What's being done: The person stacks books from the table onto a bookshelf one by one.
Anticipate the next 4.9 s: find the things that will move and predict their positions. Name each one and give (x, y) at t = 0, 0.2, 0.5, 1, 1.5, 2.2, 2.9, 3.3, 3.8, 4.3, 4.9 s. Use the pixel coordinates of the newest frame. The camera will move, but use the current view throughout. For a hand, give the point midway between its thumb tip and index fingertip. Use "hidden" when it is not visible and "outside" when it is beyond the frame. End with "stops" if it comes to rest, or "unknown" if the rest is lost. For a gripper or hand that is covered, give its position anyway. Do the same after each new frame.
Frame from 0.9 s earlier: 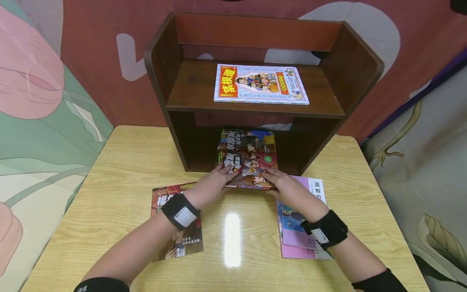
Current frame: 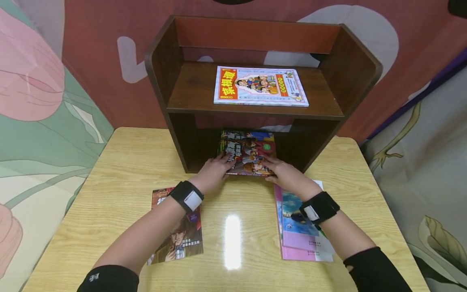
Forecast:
dark brown comic book with green badge: (250, 158) (250, 153) (249, 150) stops
left hand: (235, 168) (235, 163) (236, 159) (236, 156) (238, 155) (228, 142) (226, 156) unknown
right hand: (265, 171) (265, 166) (264, 161) (264, 159) (262, 155) (278, 141) (274, 154) (266, 166) (228, 194) (196, 249) (199, 252)

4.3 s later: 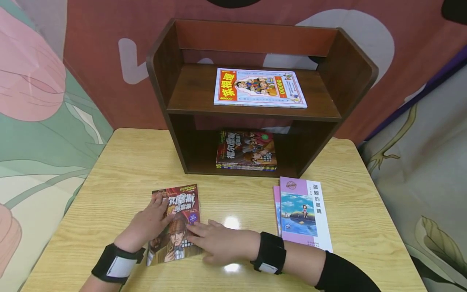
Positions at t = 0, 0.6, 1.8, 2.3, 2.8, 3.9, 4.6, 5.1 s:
red detective comic book with purple badge: (175, 223) (177, 222) (208, 211) (212, 210) (213, 209) (220, 203) (238, 172) (265, 122)
left hand: (172, 208) (175, 210) (196, 228) (202, 235) (201, 227) (205, 207) (220, 179) (241, 133)
right hand: (195, 249) (198, 252) (220, 217) (225, 223) (226, 223) (246, 203) (275, 177) (307, 136)

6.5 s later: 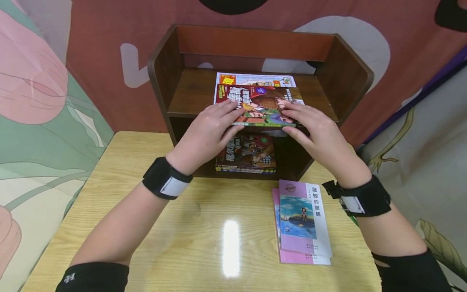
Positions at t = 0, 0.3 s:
left hand: (246, 119) (240, 110)
right hand: (285, 122) (280, 111)

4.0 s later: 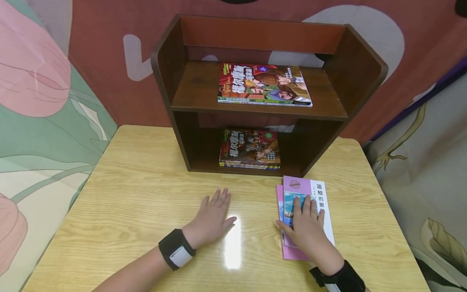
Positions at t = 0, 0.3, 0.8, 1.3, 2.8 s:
lilac and white book with whale cover: (307, 212) (307, 212) (286, 215) (271, 223) (259, 195)
right hand: (289, 210) (287, 217) (274, 221) (264, 234) (283, 199)

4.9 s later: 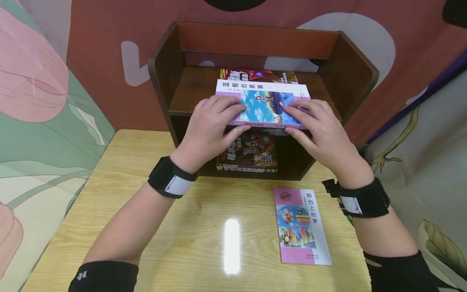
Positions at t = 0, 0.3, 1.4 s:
lilac and white book with whale cover: (263, 102) (261, 95) (258, 83)
left hand: (250, 118) (245, 110) (243, 94)
right hand: (288, 121) (287, 112) (282, 97)

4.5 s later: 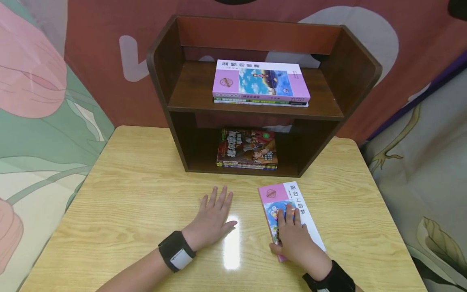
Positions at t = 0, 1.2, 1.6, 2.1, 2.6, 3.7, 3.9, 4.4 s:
pink and white book with balloon cover: (290, 219) (261, 216) (252, 212) (251, 202) (261, 157) (261, 95) stops
left hand: (236, 208) (244, 212) (236, 209) (235, 199) (244, 163) (241, 100) (242, 103) (233, 112)
right hand: (277, 228) (266, 232) (269, 224) (273, 205) (287, 165) (287, 104) (287, 110) (288, 111)

